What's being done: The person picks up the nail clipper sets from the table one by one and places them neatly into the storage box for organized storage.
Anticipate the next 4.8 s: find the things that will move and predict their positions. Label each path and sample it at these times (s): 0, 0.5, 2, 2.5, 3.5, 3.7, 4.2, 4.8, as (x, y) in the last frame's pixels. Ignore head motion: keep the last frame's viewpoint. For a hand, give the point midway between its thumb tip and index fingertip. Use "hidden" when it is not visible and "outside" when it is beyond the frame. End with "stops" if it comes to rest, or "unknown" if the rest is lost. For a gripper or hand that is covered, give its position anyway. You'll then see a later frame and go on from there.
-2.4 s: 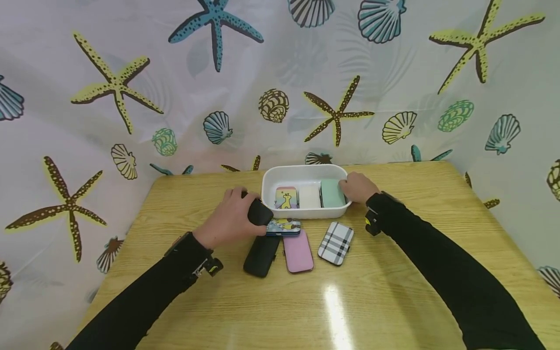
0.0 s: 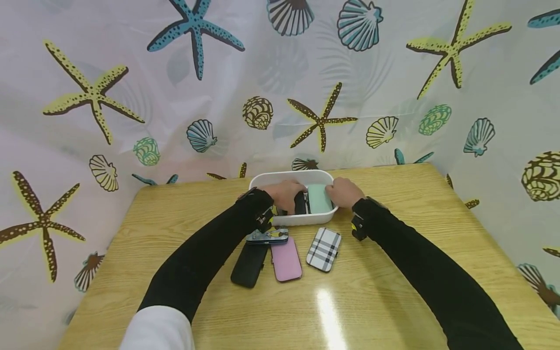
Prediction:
left hand: (302, 201) (303, 200) (283, 206) (259, 239) (255, 266) (256, 264) (263, 259) (257, 265)

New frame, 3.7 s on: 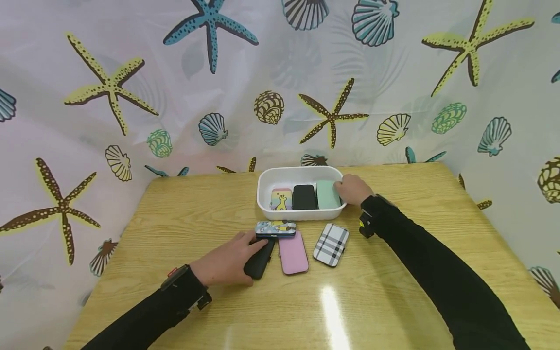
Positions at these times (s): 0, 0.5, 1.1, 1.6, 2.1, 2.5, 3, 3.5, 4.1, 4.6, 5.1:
black nail clipper case: (260, 259) (261, 257) (259, 261) (256, 272) (257, 265) (262, 230) (275, 189) (284, 188) (284, 197) stops
left hand: (264, 257) (271, 252) (265, 259) (262, 272) (266, 261) (272, 227) (282, 189) (289, 189) (289, 199) stops

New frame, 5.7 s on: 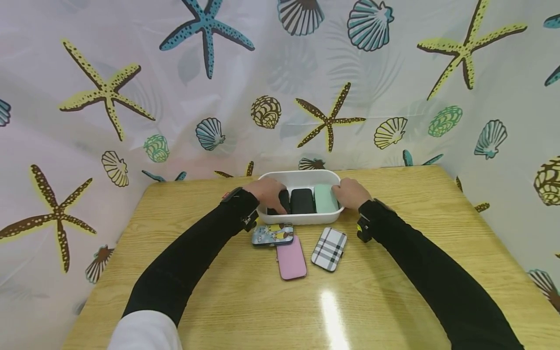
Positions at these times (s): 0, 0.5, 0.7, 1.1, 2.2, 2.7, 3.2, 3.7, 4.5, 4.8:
white plaid nail clipper case: (329, 249) (329, 249) (329, 249) (329, 249) (329, 249) (329, 249) (329, 249) (326, 248) (328, 219) (327, 200)
left hand: (288, 202) (289, 199) (286, 191) (266, 177) (262, 197) stops
right hand: (336, 190) (336, 190) (337, 190) (336, 190) (336, 191) (345, 195) (339, 223) (317, 245) (323, 218) (323, 199)

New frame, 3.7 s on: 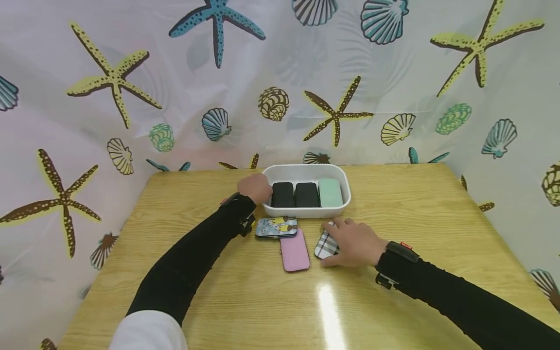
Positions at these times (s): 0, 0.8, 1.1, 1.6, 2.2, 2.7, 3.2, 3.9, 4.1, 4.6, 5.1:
white plaid nail clipper case: (330, 243) (334, 214) (334, 195) (326, 185) (326, 190) (326, 191) (322, 191) (315, 192) stops
right hand: (322, 240) (329, 213) (329, 194) (320, 184) (322, 188) (321, 189) (321, 189) (312, 199) (304, 215) (295, 243) (292, 247)

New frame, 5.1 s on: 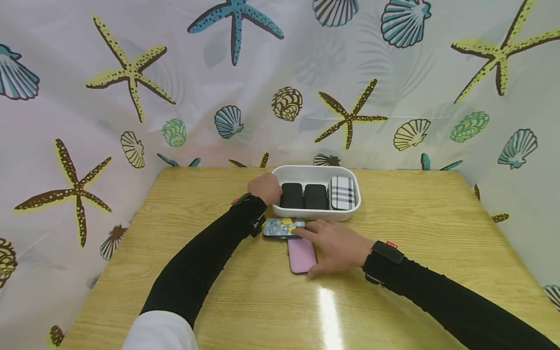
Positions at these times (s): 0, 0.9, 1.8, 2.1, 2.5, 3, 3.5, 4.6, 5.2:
pink nail clipper case: (302, 254) (312, 256) (319, 261) (319, 240) (317, 202) (314, 186) (315, 190) (318, 196) (318, 196)
right hand: (300, 249) (310, 249) (311, 257) (312, 239) (311, 205) (309, 186) (310, 190) (310, 192) (311, 195)

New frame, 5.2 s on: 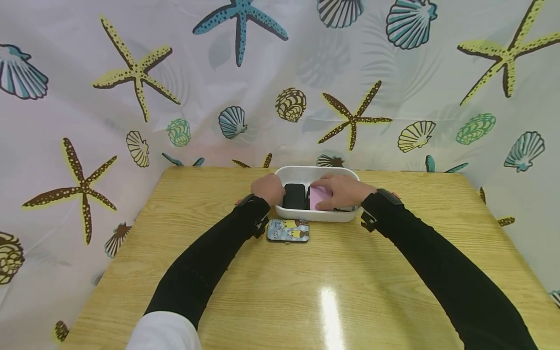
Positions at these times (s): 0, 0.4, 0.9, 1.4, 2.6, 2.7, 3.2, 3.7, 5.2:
blue and yellow cartoon nail clipper case: (288, 230) (288, 230) (288, 230) (288, 230) (288, 230) (288, 230) (288, 230) (292, 230) (299, 236)
left hand: (280, 192) (281, 191) (280, 191) (280, 192) (279, 190) (279, 188) (276, 192) (288, 220) (302, 233)
right hand: (314, 196) (315, 194) (326, 184) (347, 177) (354, 182) stops

